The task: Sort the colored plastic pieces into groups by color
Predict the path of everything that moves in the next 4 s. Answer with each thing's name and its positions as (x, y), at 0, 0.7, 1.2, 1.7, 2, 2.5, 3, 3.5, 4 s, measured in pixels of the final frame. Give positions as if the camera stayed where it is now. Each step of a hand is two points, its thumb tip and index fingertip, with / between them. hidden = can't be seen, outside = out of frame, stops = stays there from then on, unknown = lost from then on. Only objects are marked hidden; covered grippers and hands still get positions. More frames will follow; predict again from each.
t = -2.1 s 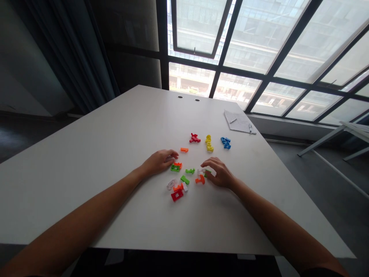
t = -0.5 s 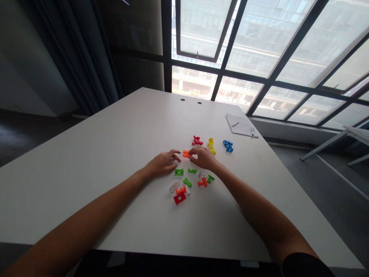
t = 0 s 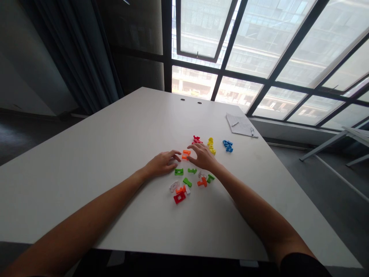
orange plastic piece: (186, 157) (189, 158) (203, 157) (243, 149) stops
orange plastic piece: (186, 152) (190, 155) (204, 155) (243, 147) stops
orange T-shaped plastic piece: (202, 182) (202, 182) (202, 182) (202, 182) (202, 182) (202, 182) (202, 182) (203, 185) (248, 153)
right hand: (188, 157)/(187, 150) (188, 159)/(186, 152) (202, 161)/(203, 153) (240, 151)/(243, 143) (241, 147)/(243, 140) (247, 148)/(246, 142) (206, 187)/(200, 181) (203, 185)/(200, 183) (244, 153)/(244, 149)

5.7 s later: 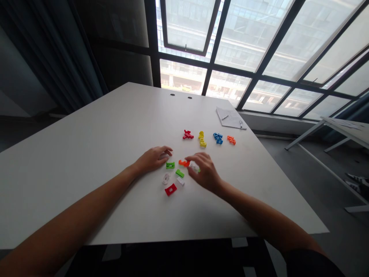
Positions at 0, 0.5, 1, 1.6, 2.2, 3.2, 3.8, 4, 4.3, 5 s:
orange plastic piece: (184, 163) (233, 145) (233, 144) (232, 143) (232, 143) hidden hidden hidden hidden hidden
green plastic piece: (201, 169) (201, 169) (201, 169) (201, 169) (201, 169) (201, 170) (221, 154) (219, 154) (208, 159) (196, 159)
left hand: (167, 158)/(172, 152) (167, 158)/(172, 152) (167, 158)/(171, 152) (167, 158)/(171, 152) (167, 158)/(171, 151) (165, 161)/(170, 156) (165, 161)/(170, 156) (166, 160)/(170, 155) (171, 160)/(174, 155) (172, 165)/(175, 159)
right hand: (190, 165)/(186, 161) (236, 148)/(239, 138) (234, 146)/(239, 137) (234, 145)/(238, 137) (237, 146)/(240, 139) (206, 173)/(197, 159) (219, 156)/(218, 149) (216, 158)/(217, 149) (205, 165)/(207, 153) (198, 164)/(195, 158)

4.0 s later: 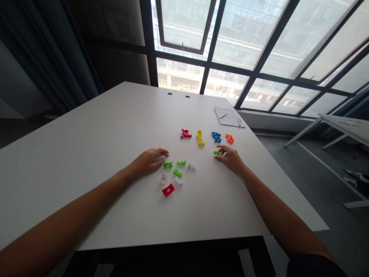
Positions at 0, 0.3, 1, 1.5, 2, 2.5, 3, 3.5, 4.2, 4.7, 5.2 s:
green plastic piece: (217, 153) (206, 158) (195, 159) (182, 158) (182, 160) (182, 160) (184, 161) (185, 162) (237, 153) (244, 146) (242, 139)
green plastic piece: (178, 173) (178, 173) (178, 173) (178, 173) (178, 173) (178, 173) (177, 172) (182, 165) (235, 154) (242, 147) (241, 140)
left hand: (164, 160)/(168, 155) (169, 160)/(172, 155) (170, 165)/(173, 159) (172, 166)/(173, 162) (172, 164)/(173, 165) (172, 161)/(172, 162) (173, 164)/(173, 162) (172, 163)/(173, 162) (172, 164)/(172, 164) stops
right hand: (215, 156)/(216, 148) (204, 164)/(205, 152) (196, 163)/(193, 157) (184, 160)/(180, 155) (189, 163)/(183, 154) (190, 165)/(186, 158) (180, 176)/(174, 172) (185, 167)/(181, 166) (234, 155)/(233, 153) (242, 148)/(240, 146) (241, 142)/(238, 135)

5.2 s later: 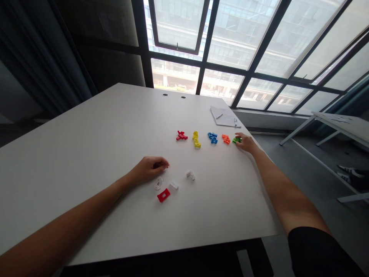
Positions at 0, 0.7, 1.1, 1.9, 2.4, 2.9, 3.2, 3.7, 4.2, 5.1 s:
white plastic piece: (159, 184) (159, 184) (162, 178) (167, 170) (172, 172) (167, 166) (161, 145) (167, 132) stops
white plastic piece: (174, 186) (174, 186) (174, 186) (174, 180) (177, 175) hidden hidden hidden hidden hidden
white plastic piece: (191, 176) (191, 176) (188, 176) (178, 173) (180, 172) hidden hidden hidden hidden hidden
red rectangular plastic piece: (164, 195) (164, 195) (164, 195) (164, 195) (164, 195) (164, 195) (165, 192) (184, 165) (187, 165) (179, 144)
left hand: (167, 167)/(167, 168) (164, 173)/(166, 171) (163, 182)/(167, 178) (170, 173)/(173, 168) (175, 179)/(176, 169) (169, 169)/(172, 164) (165, 147)/(166, 144) (170, 134)/(169, 130) (164, 137)/(164, 128) (170, 166)/(173, 167)
right hand: (238, 143)/(235, 135) (191, 181)/(184, 171) (189, 175)/(182, 174) (179, 185)/(174, 178) (186, 174)/(182, 172) (179, 177)/(174, 173) (165, 203)/(159, 199) (181, 169)/(181, 166) (185, 169)/(180, 161) (183, 146)/(183, 147)

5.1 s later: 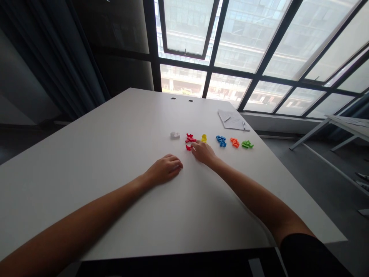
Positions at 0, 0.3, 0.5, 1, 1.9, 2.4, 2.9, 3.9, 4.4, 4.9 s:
left hand: (180, 168)/(182, 170) (180, 168)/(183, 170) (180, 168)/(183, 169) (180, 169)/(183, 169) (179, 175)/(182, 176) (179, 175)/(180, 178) (184, 187)/(187, 159) (184, 189)/(188, 165) (171, 155)/(174, 154) (174, 139)/(177, 130)
right hand: (192, 148)/(192, 149) (193, 144)/(193, 144) (191, 149)/(190, 150) (194, 164)/(190, 161) (203, 182)/(201, 179) (205, 178)/(199, 174) (196, 190)/(197, 160) (197, 181)/(195, 166) (244, 144)/(237, 141) (238, 136)/(237, 137)

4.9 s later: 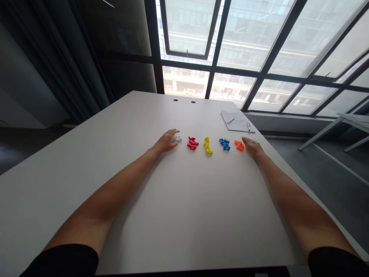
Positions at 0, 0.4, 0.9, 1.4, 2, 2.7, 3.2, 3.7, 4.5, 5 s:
green plastic piece: (254, 148) (254, 148) (254, 148) (254, 148) (254, 148) (188, 166) (188, 166) (189, 166) (187, 160) (171, 161)
bunch of red plastic pieces: (193, 142) (194, 142) (195, 149) (187, 169) (161, 172) (161, 172) (161, 172) (161, 172) (154, 166) (139, 157)
bunch of yellow plastic pieces: (208, 146) (208, 146) (201, 155) (192, 175) (188, 180) (179, 180) (181, 159) (180, 156) hidden hidden
bunch of blue plastic pieces: (225, 144) (218, 142) (206, 154) (196, 166) (191, 174) (183, 175) (183, 170) hidden hidden hidden
left hand: (176, 142)/(179, 132) (197, 149)/(196, 138) (199, 161)/(199, 143) (192, 183)/(198, 156) (187, 180)/(188, 157) (183, 189)/(187, 160) (201, 200)/(205, 172) (196, 181)/(201, 176) (192, 167)/(193, 159) (172, 169)/(178, 163)
right hand: (243, 138)/(242, 139) (218, 145)/(218, 140) (204, 157)/(205, 145) (194, 171)/(196, 157) (205, 172)/(202, 153) (187, 192)/(187, 157) (202, 178)/(198, 167) (201, 157)/(192, 143) (196, 159)/(194, 144) (197, 159)/(193, 148)

